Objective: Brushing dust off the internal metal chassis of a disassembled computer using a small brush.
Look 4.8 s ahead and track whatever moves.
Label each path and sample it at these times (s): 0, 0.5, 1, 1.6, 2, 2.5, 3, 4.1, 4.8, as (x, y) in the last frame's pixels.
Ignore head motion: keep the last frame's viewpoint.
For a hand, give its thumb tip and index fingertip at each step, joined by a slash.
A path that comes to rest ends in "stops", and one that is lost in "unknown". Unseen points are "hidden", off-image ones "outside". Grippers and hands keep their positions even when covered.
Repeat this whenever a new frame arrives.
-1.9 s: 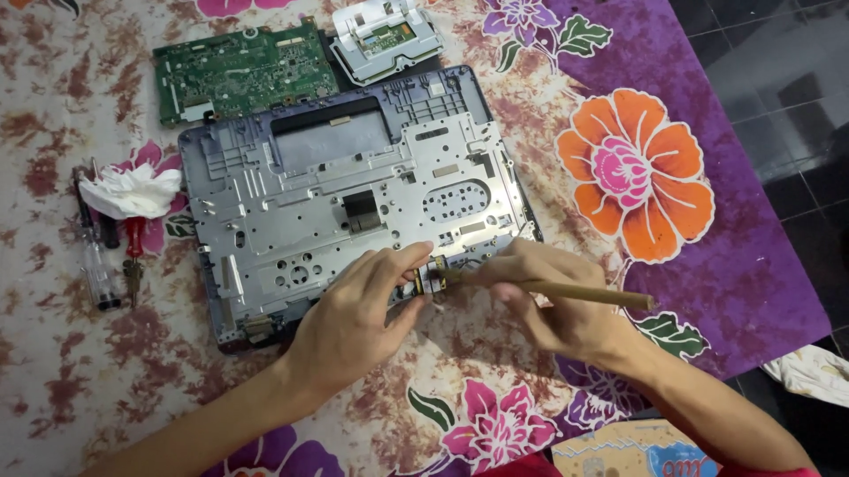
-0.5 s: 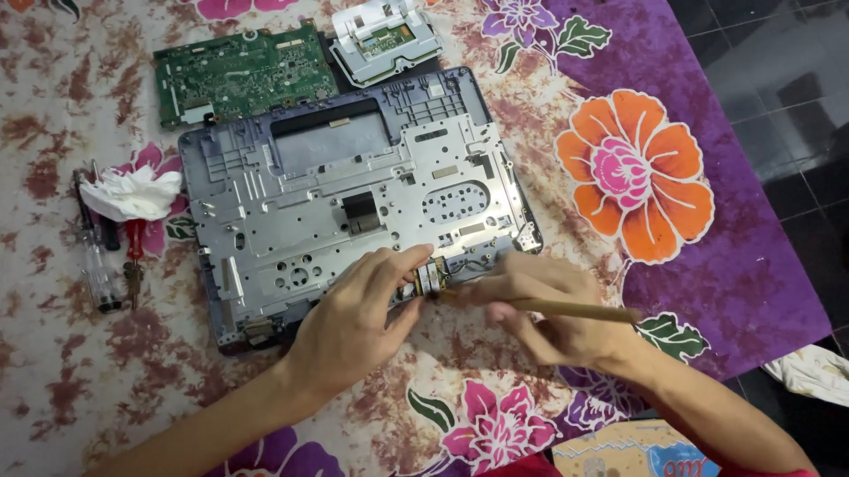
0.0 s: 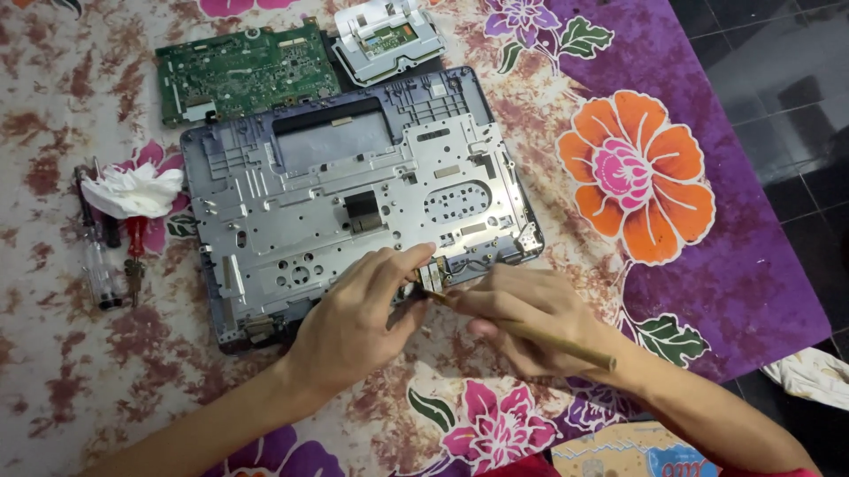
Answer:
small wooden-handled brush: (523, 330) (515, 342) (514, 334) (515, 336) (517, 337) (514, 334) (525, 325) (525, 330) (526, 363)
right hand: (476, 324)/(462, 315) (462, 331)/(454, 302) (469, 330)/(462, 315) (466, 329)/(462, 314) (463, 325)/(459, 305) (467, 329)/(458, 313) (475, 319)/(460, 306) (490, 327)/(482, 334) (485, 344)/(469, 332)

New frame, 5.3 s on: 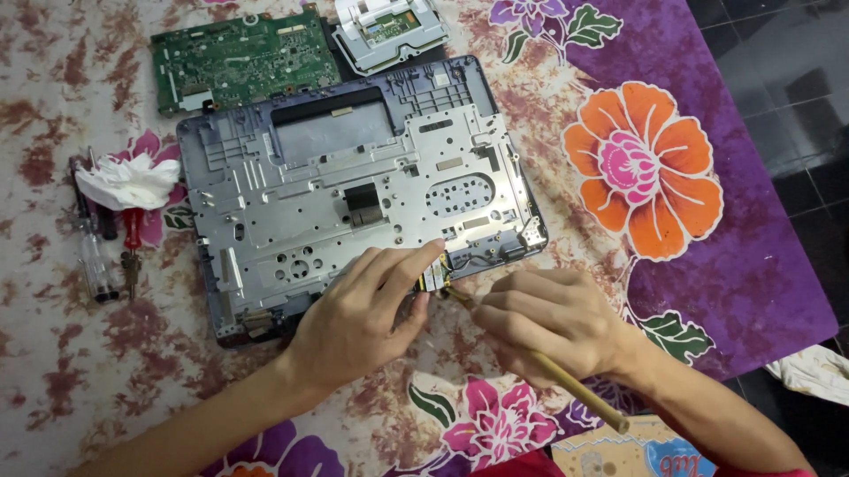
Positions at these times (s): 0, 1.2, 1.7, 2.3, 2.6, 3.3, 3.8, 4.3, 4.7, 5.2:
small wooden-handled brush: (533, 355) (515, 347) (523, 345) (518, 341) (522, 337) (542, 315) (554, 323) (547, 340) (545, 340) (555, 325)
left hand: (427, 293)/(438, 248) (434, 295)/(439, 250) (423, 290)/(435, 252) (438, 301)/(438, 252) (439, 298)/(440, 250) (426, 301)/(421, 226) (426, 294)/(413, 213) (426, 291)/(413, 211) (423, 294)/(416, 217) (425, 295)/(417, 221)
right hand: (495, 328)/(480, 322) (466, 327)/(456, 302) (471, 335)/(468, 322) (463, 328)/(452, 300) (467, 327)/(458, 298) (500, 295)/(484, 295) (508, 301)/(493, 296) (500, 327)/(478, 306) (494, 325)/(474, 300) (509, 302)/(501, 311)

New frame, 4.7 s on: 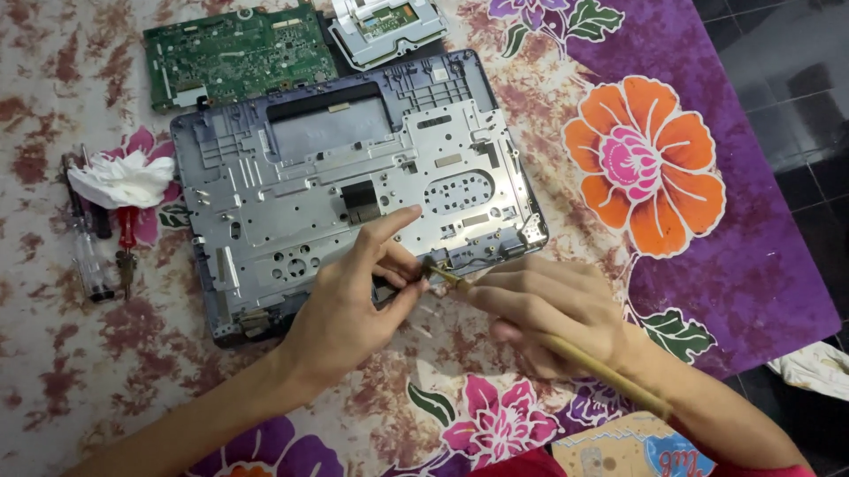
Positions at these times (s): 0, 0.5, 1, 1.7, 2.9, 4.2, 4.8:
small wooden-handled brush: (547, 341) (556, 324) (565, 331) (557, 341) (565, 326) (547, 327) (533, 302)
left hand: (423, 293)/(416, 215) (425, 294)/(417, 219) (422, 294)/(417, 219) (422, 293)/(416, 219) (425, 295)/(427, 292) (418, 294)/(422, 289) (420, 290)/(425, 267)
right hand: (495, 325)/(474, 300) (510, 301)/(502, 310) (520, 308)/(496, 301) (504, 319)/(489, 312) (517, 324)/(507, 329) (503, 318)/(478, 313) (492, 303)/(478, 295)

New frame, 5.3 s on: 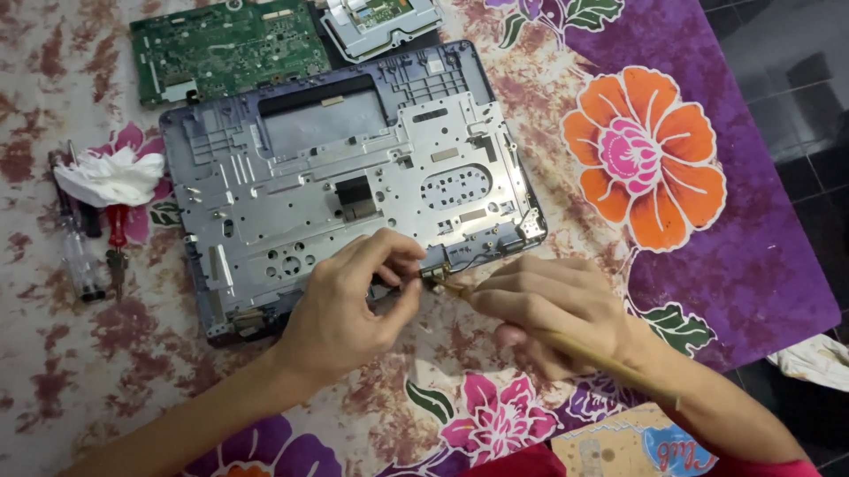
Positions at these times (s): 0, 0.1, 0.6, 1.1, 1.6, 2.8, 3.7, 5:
small wooden-handled brush: (554, 342) (542, 340) (546, 344) (536, 381) (544, 361) (533, 355) (535, 351) (542, 328)
left hand: (419, 287)/(421, 263) (419, 284)/(429, 264) (419, 277)/(436, 261) (417, 270)/(431, 254) (416, 269)/(427, 254) (416, 270)/(425, 254) (413, 272)/(412, 229) (414, 275)/(415, 232)
right hand: (503, 327)/(483, 310) (494, 323)/(491, 325) (500, 330)/(490, 327) (483, 359)/(471, 326) (496, 331)/(486, 319) (481, 339)/(474, 320) (489, 337)/(481, 325) (501, 308)/(489, 302)

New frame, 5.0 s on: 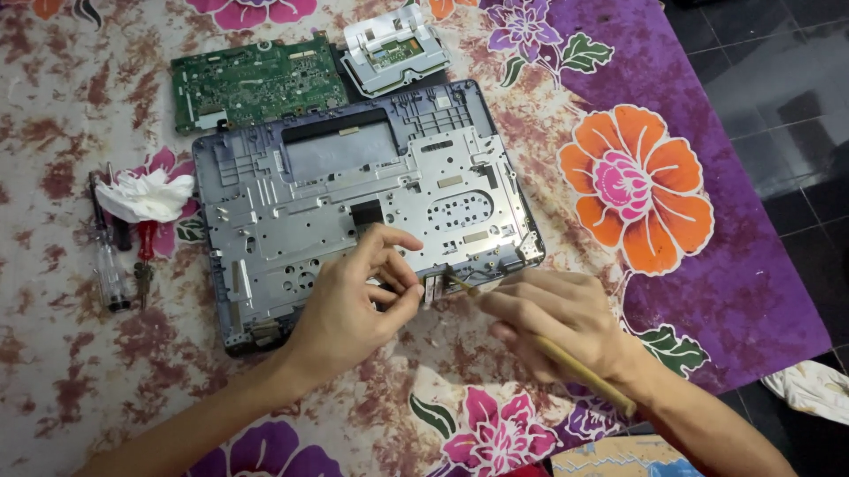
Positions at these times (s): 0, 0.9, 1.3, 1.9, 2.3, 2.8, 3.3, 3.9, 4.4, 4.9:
small wooden-handled brush: (539, 342) (536, 353) (526, 389) (534, 376) (542, 372) (540, 356) (534, 364) (534, 357) stops
left hand: (419, 293)/(421, 252) (420, 298)/(424, 255) (414, 293)/(430, 280) stops
right hand: (500, 322)/(490, 318) (492, 343)/(470, 310) (476, 381)/(466, 347) (488, 355)/(478, 341) (490, 351)/(478, 328) (486, 338)/(481, 325) (489, 354)/(484, 343) (482, 350)/(473, 327) (485, 354)/(468, 330) (480, 347)/(463, 314)

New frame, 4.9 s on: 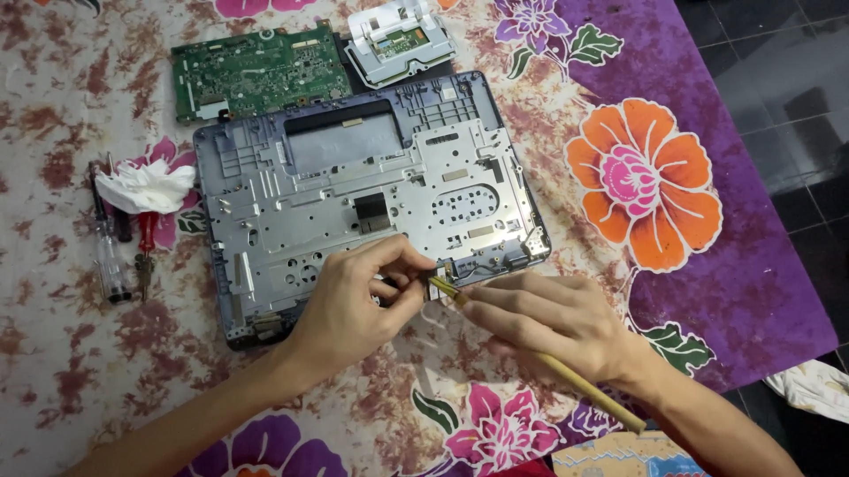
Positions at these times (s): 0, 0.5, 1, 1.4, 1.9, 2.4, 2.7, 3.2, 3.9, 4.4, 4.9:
small wireless card with white label: (436, 285) (436, 282) (436, 281) (437, 281) (437, 282) (436, 281) (436, 281) (436, 279) (436, 276) (440, 273) (448, 262)
left hand: (422, 286)/(433, 277) (421, 284)/(431, 278) (421, 284)/(430, 278) (420, 285)/(431, 277) (422, 283)/(430, 279) (420, 285)/(431, 278) (421, 283)/(429, 278) (422, 286)/(430, 275) (421, 283)/(426, 261) (423, 281)/(428, 262) (423, 272)/(437, 255)
right hand: (485, 342)/(468, 309) (490, 341)/(477, 322) (491, 342)/(482, 327) (496, 332)/(487, 321) (501, 322)/(490, 310) (488, 337)/(480, 312) (491, 326)/(483, 309) (486, 339)/(478, 318) (489, 340)/(484, 325) (495, 349)/(485, 332) (514, 375)/(489, 332)

